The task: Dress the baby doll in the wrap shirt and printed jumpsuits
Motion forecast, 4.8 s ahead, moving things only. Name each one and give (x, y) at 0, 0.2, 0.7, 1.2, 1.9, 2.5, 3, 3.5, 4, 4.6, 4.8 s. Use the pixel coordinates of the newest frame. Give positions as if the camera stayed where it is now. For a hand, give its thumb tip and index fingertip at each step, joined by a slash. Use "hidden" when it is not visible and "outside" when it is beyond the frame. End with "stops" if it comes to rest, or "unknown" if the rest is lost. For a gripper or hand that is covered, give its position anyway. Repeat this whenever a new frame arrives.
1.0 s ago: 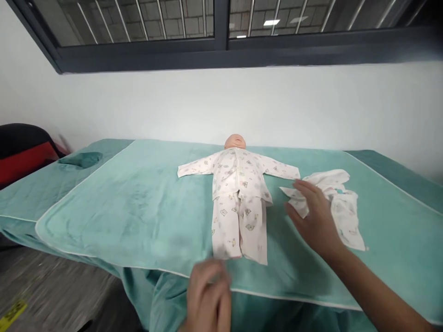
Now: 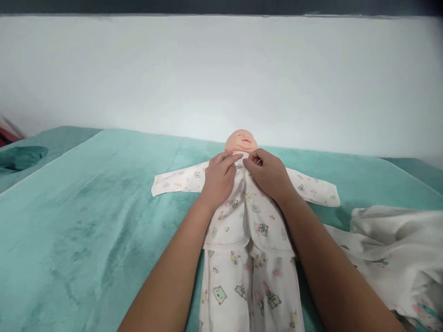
cream printed button-up baby shirt: (245, 203) (246, 202) (247, 203) (249, 204) (249, 205) (249, 205) (251, 210) (252, 210) (236, 213) (288, 204) (276, 192)
left hand: (231, 165)/(244, 158) (232, 165)/(245, 158) (241, 169)/(250, 168) (249, 173)/(252, 173) (249, 179)/(253, 175) (249, 181)/(254, 174) (252, 207)/(256, 200) (256, 199)/(244, 199) (234, 176)/(233, 171) (176, 176)/(183, 164) (198, 170)/(207, 158)
right hand: (247, 162)/(252, 168) (252, 159)/(254, 165) (260, 168)/(254, 160) (260, 176)/(258, 177) (261, 176)/(260, 178) (258, 180)/(262, 182) (258, 205)/(265, 200) (273, 184)/(275, 197) (266, 185)/(264, 167) (315, 187)/(310, 169) (282, 181)/(272, 169)

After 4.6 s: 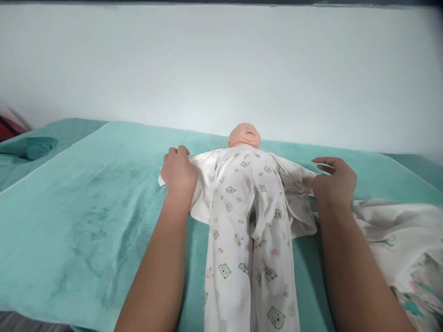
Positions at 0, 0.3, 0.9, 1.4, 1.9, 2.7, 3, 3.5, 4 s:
baby doll: (246, 180) (246, 180) (246, 180) (246, 180) (246, 180) (240, 184) (240, 185) (252, 183) (271, 178)
cream printed button-up baby shirt: (287, 194) (277, 183) (299, 195) (292, 189) (299, 196) (286, 171) (293, 170) (210, 195) (221, 188)
white wrap shirt with teal print: (398, 232) (398, 232) (398, 232) (398, 232) outside (438, 245) stops
white jumpsuit with teal print: (419, 297) (419, 297) (419, 297) (419, 297) outside hidden hidden outside outside
left hand: (182, 167)/(188, 155) (203, 160)/(212, 150) (206, 160)/(212, 152) (205, 160)/(211, 153) (206, 160)/(210, 152) (205, 157)/(203, 155) (203, 158)/(204, 154) (199, 155)/(202, 150) (196, 162)/(201, 154)
right hand: (314, 178)/(311, 162) (283, 172)/(274, 161) (317, 186)/(322, 180) (292, 215)/(292, 194) (352, 225)/(355, 218) (212, 171)/(213, 169) (210, 169)/(213, 170) (216, 164)/(215, 154) (233, 152)/(235, 145)

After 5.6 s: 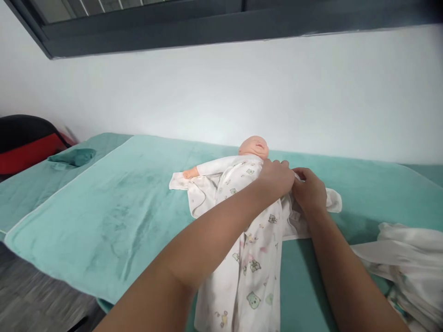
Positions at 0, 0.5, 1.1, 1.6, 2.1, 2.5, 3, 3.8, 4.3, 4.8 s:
baby doll: (246, 184) (239, 183) (231, 179) (234, 182) stops
cream printed button-up baby shirt: (291, 212) (289, 207) (285, 202) (277, 213) stops
cream printed baby pants: (240, 255) (240, 255) (240, 255) (240, 255) (238, 242) (239, 249) (235, 253) (233, 282) (230, 301) (230, 314)
left hand: (286, 183)/(283, 184) (270, 170)/(275, 170) (259, 163)/(266, 160) (264, 164)/(266, 161) (236, 164)/(232, 164) (240, 169)/(232, 184) (226, 179)/(217, 197) (214, 220)/(209, 220) (221, 257)/(213, 226) (205, 244)/(205, 244)
right hand: (290, 176)/(291, 172) (307, 183)/(301, 174) (314, 182)/(317, 172) (302, 175)/(297, 163) (254, 179)/(252, 168) (252, 181)/(257, 180) (256, 184)/(267, 194) (255, 220)/(262, 228) (252, 238)/(258, 231) (262, 250)/(267, 255)

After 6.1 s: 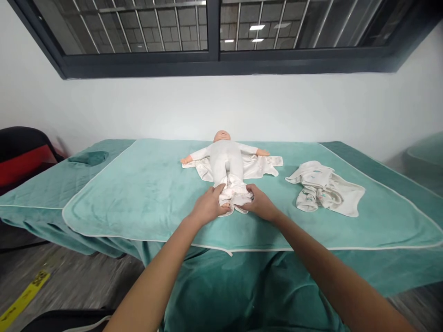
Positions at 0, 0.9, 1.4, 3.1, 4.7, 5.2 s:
baby doll: (226, 156) (226, 156) (226, 156) (226, 156) (202, 147) (170, 150)
cream printed baby pants: (234, 196) (235, 209) (228, 212) (230, 192) (194, 198) (194, 198)
left hand: (230, 209)/(225, 186) (225, 211)/(229, 197) (224, 193)/(221, 181) (239, 185)/(223, 153) (197, 144)/(201, 148) (163, 155)/(166, 160)
right hand: (239, 206)/(243, 191) (242, 209)/(243, 206) (257, 215)/(251, 199) (239, 142)/(241, 141) (206, 130)/(208, 137) (183, 139)/(187, 137)

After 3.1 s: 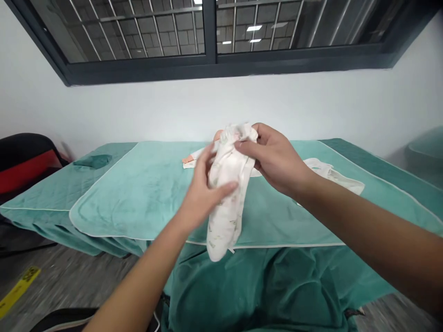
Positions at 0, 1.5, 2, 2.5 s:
baby doll: (210, 152) (202, 147) (172, 151) (172, 150)
cream printed button-up baby shirt: (189, 164) (189, 164) (189, 164) (192, 146)
cream printed baby pants: (228, 189) (195, 197) (195, 197) (199, 196)
left hand: (237, 181)/(221, 151) (197, 144)/(201, 148) (165, 156)/(168, 161) (190, 183)/(196, 168)
right hand: (235, 140)/(237, 139) (206, 131)/(208, 138) (184, 140)/(187, 138) (232, 162)/(235, 163)

